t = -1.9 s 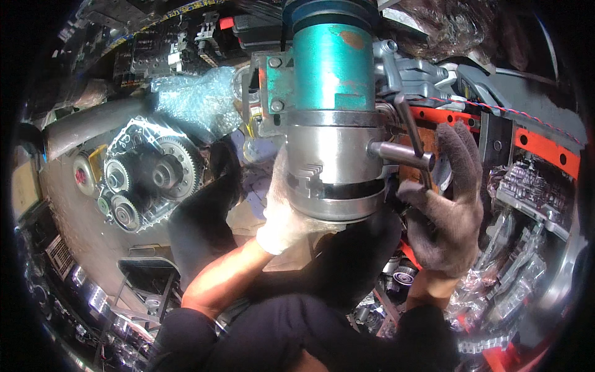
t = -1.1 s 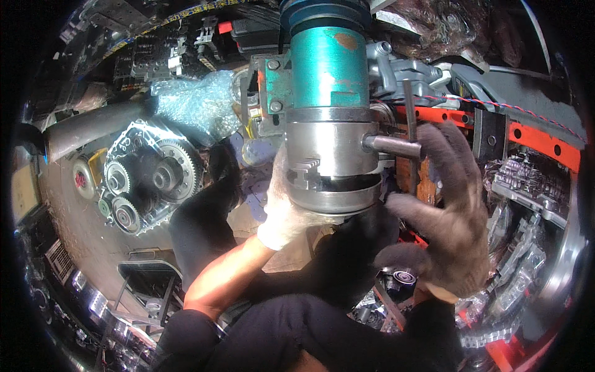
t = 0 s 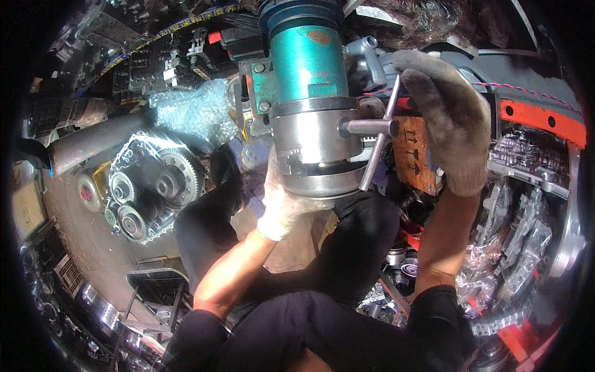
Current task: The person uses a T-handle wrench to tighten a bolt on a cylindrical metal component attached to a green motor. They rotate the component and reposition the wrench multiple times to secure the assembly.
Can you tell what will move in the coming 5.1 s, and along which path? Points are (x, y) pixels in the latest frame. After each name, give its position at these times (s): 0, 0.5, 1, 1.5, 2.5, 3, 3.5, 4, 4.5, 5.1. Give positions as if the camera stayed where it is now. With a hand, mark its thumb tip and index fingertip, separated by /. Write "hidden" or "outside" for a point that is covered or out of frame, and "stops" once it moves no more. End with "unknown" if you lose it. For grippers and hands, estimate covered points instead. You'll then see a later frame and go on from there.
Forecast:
steel T-handle chuck wrench: (382, 127) (380, 127) (349, 129) (381, 128) stops
round steel pulley drum: (322, 184) (318, 184) (325, 182) (324, 183) (315, 187) (320, 196) (326, 200) (323, 203) (320, 198) (324, 179)
left hand: (334, 194)/(295, 142) (332, 196)/(292, 140) (331, 198)/(297, 143) (330, 199)/(298, 145) (285, 198)/(276, 149) (280, 171)/(288, 140) (277, 176)/(290, 140) (271, 172)/(287, 141) (272, 163)/(285, 139) (282, 151)/(304, 131)
right hand: (408, 85)/(399, 51) (359, 205)/(358, 164) (352, 134)/(369, 91) (441, 222)/(439, 197) (383, 135)/(350, 132) (350, 159)/(354, 133) (390, 143)/(342, 144) (380, 149)/(338, 146) (343, 169)/(366, 148) (296, 202)/(379, 131)

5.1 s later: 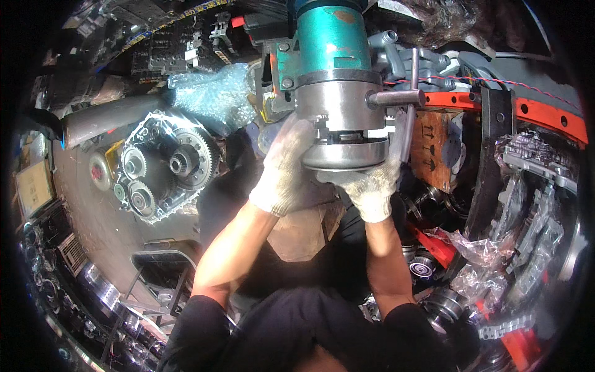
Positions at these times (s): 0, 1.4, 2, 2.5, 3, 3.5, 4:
round steel pulley drum: (344, 155) (362, 157) (382, 170) (392, 171) (391, 166) (367, 163) (350, 148)
left hand: (305, 121)/(326, 108) (353, 182)/(316, 110) (360, 189)/(323, 113) (358, 184)/(325, 116) (349, 163)/(342, 111) (317, 127)/(345, 107) (345, 159)/(330, 124)
right hand: (313, 180)/(400, 114) (398, 148)/(416, 119) (423, 164)/(440, 141) (433, 167)/(449, 145) (437, 162)/(451, 141) (396, 155)/(412, 129) (351, 147)/(405, 108)

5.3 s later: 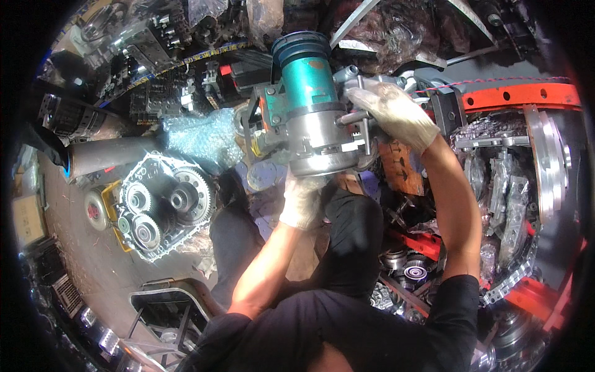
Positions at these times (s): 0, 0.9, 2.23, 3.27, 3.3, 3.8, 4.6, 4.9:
round steel pulley drum: (324, 165) (326, 164) (325, 163) (324, 165) (324, 164) (322, 167) (320, 153) (313, 167)
left hand: (323, 177)/(318, 147) (325, 177)/(314, 145) (326, 180)/(317, 147) (339, 177)/(275, 150) (340, 177)/(275, 151) (328, 182)/(269, 143) (329, 169)/(276, 143) (309, 175)/(277, 150)
right hand: (363, 108)/(351, 90) (378, 112)/(359, 86) (368, 118)/(355, 112) (380, 99)/(367, 116) (381, 98)/(366, 117) (380, 105)/(358, 109) (363, 97)/(346, 100) (347, 103)/(343, 91)

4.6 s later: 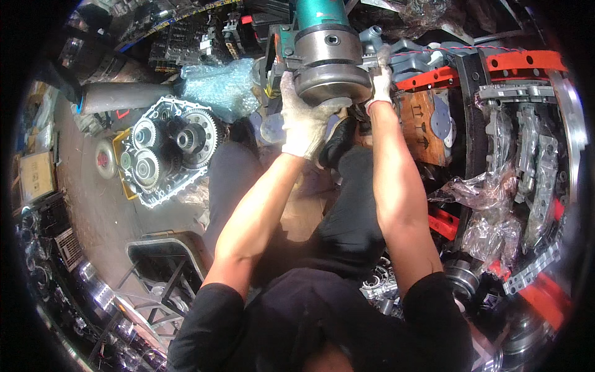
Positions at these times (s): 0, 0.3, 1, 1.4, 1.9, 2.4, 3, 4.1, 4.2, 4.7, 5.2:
steel T-handle chuck wrench: hidden hidden hidden hidden hidden hidden hidden (333, 34) (327, 28) (313, 21) (314, 26)
round steel pulley drum: (333, 86) (324, 98) (261, 111) (279, 115) (310, 110) (325, 107) (317, 103) (324, 104) (325, 104) stops
cylindrical steel lathe chuck: (329, 48) (329, 48) (329, 48) (329, 48) (329, 48) (329, 48) (324, 49) (308, 55) (306, 56) (308, 55) (313, 54)
left hand: (342, 103)/(288, 73) (319, 106)/(287, 78) (257, 134)/(249, 117) (274, 132)/(256, 110) (297, 125)/(281, 100) (318, 121)/(291, 95) (310, 119)/(289, 93) (327, 115)/(293, 95) (327, 115)/(292, 95) (325, 118)/(294, 95) (328, 116)/(298, 95)
right hand: (384, 50)/(368, 54) (368, 55)/(365, 46) (389, 43)/(369, 41) (380, 43)/(372, 40) (378, 76)/(381, 57) (399, 78)/(387, 66) (373, 61)/(360, 61) (335, 20)/(334, 9) (331, 22)/(329, 14) (340, 31)/(316, 18) (347, 40)/(334, 23)

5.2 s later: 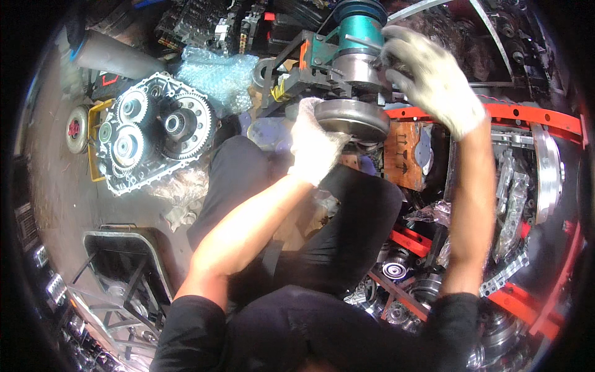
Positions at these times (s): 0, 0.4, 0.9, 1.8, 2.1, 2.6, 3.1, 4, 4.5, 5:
steel T-handle chuck wrench: (377, 50) (387, 60) stops
round steel pulley drum: (352, 119) (352, 128) (348, 132) (345, 164) (344, 157) (349, 145) (347, 142) (348, 142) (334, 181) (327, 192)
left hand: (348, 130)/(324, 104) (349, 127)/(331, 104) (350, 140)/(312, 96) (342, 151)/(312, 113) (349, 149)/(317, 105) (351, 126)/(315, 78) (341, 134)/(305, 78) (351, 139)/(309, 72) (335, 140)/(306, 99) (308, 135)/(304, 143)
right hand: (398, 72)/(394, 54) (347, 146)/(352, 129) (347, 137)/(361, 119) (349, 165)/(350, 152) (341, 157)/(355, 141) (345, 153)/(356, 140) (352, 148)/(353, 133) (367, 145)/(353, 129) (362, 175)/(336, 171) (359, 180)/(332, 173)

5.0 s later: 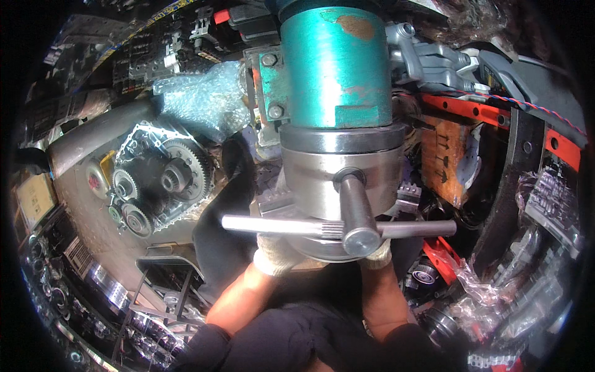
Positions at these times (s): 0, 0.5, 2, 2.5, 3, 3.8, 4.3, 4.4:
round steel pulley drum: (331, 248) (335, 254) (344, 191) (337, 171) (336, 168) (338, 169) (336, 164) (339, 160)
left hand: (288, 218)/(300, 196) (261, 207)/(285, 187) (231, 204)/(315, 141) (237, 180)/(315, 133) (237, 184)/(319, 132) (230, 181)/(316, 128) (232, 175)/(315, 126) (242, 174)/(310, 124)
right hand: (380, 213)/(350, 199) (383, 203)/(364, 193) (344, 201)/(346, 176) (331, 192)/(348, 151) (317, 204)/(340, 149) (339, 173)/(379, 142) (334, 169)/(367, 142) (333, 169)/(363, 142)

